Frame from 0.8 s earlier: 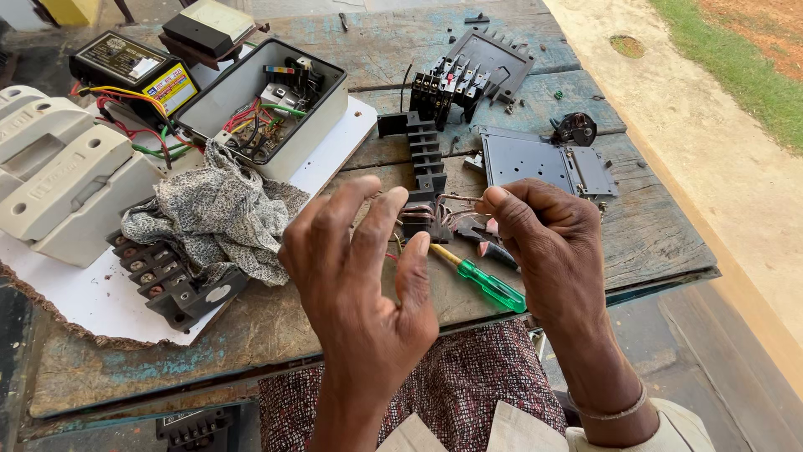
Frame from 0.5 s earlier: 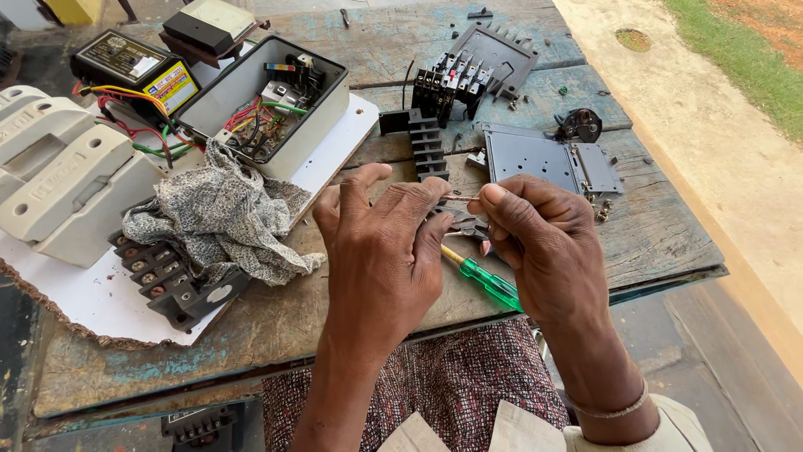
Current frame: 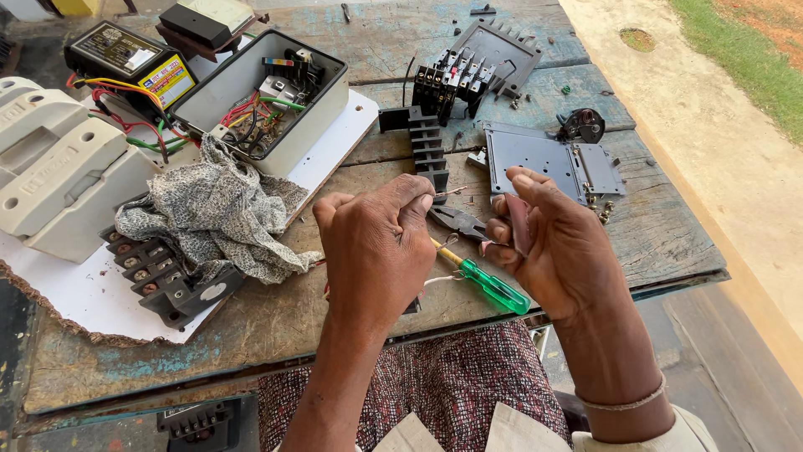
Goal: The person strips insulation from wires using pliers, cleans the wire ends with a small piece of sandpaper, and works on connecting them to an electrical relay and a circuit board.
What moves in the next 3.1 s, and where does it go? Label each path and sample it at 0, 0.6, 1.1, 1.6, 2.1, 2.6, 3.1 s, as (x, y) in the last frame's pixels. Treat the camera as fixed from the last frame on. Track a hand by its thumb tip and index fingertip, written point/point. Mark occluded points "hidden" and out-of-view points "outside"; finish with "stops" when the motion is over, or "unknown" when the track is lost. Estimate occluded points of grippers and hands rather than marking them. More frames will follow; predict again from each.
small reddish-brown sandpaper piece: (518, 223) (492, 186) (488, 203) (496, 195) (504, 189) (496, 193) (493, 205)
black relay block with attached wires: (409, 301) (414, 329) (420, 340) (426, 345) (432, 348) (433, 350) (433, 342)
left hand: (427, 191)/(434, 190) (444, 210)/(452, 210) (446, 208)/(450, 204) (442, 226)/(454, 226) (450, 229)/(457, 230) (450, 230)/(458, 229) (454, 224)/(461, 228)
right hand: (530, 180)/(513, 172) (475, 192)/(474, 179) (469, 205)/(479, 190) (481, 202)/(498, 200) (487, 199)/(507, 202) (479, 207)/(500, 210) (476, 214)/(501, 215)

